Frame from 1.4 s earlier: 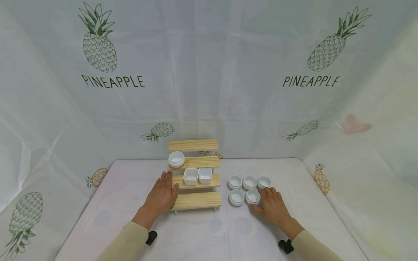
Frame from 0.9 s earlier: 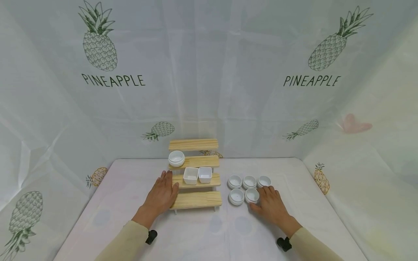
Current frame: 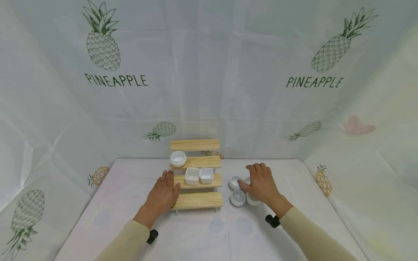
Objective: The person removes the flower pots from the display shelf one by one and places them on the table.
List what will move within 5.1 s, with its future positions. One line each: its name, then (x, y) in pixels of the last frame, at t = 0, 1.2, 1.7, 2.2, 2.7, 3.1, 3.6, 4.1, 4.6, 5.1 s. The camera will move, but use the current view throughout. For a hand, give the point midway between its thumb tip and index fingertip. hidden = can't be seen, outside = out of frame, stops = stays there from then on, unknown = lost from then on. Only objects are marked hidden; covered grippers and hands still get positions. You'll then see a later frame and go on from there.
round white flower pot: (178, 159) (177, 158) (176, 157) (184, 156) (197, 156) (208, 154) (231, 157) (248, 164) (261, 172) (267, 180)
right hand: (245, 177) (180, 162) (179, 160) (187, 160) (200, 159) (211, 158) (234, 161) (252, 168) (265, 176) (272, 185)

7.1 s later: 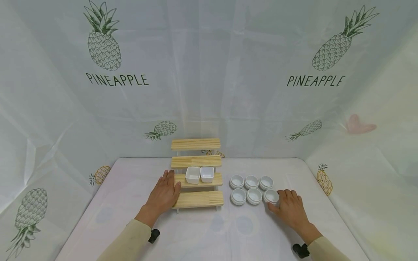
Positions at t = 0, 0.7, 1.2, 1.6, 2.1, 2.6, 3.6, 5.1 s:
square white flower pot: (207, 174) (207, 174) (207, 174) (207, 174) (207, 174) (207, 174) (209, 176) (230, 188)
right hand: (277, 202) (276, 201) (273, 193) (252, 180) (216, 173) (211, 175) (215, 181) (235, 192)

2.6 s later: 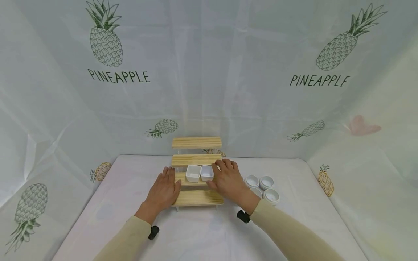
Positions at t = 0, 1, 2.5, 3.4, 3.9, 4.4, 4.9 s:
square white flower pot: (207, 173) (209, 176) (230, 188) (237, 206) (241, 213) stops
right hand: (211, 175) (216, 180) (235, 192) (242, 210) (246, 216) (247, 214) (244, 209)

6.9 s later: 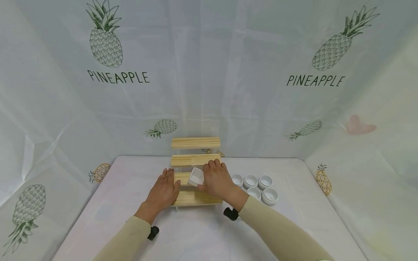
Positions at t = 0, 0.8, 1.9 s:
square white flower pot: (197, 177) (213, 184) hidden
right hand: (203, 183) (219, 186) unknown

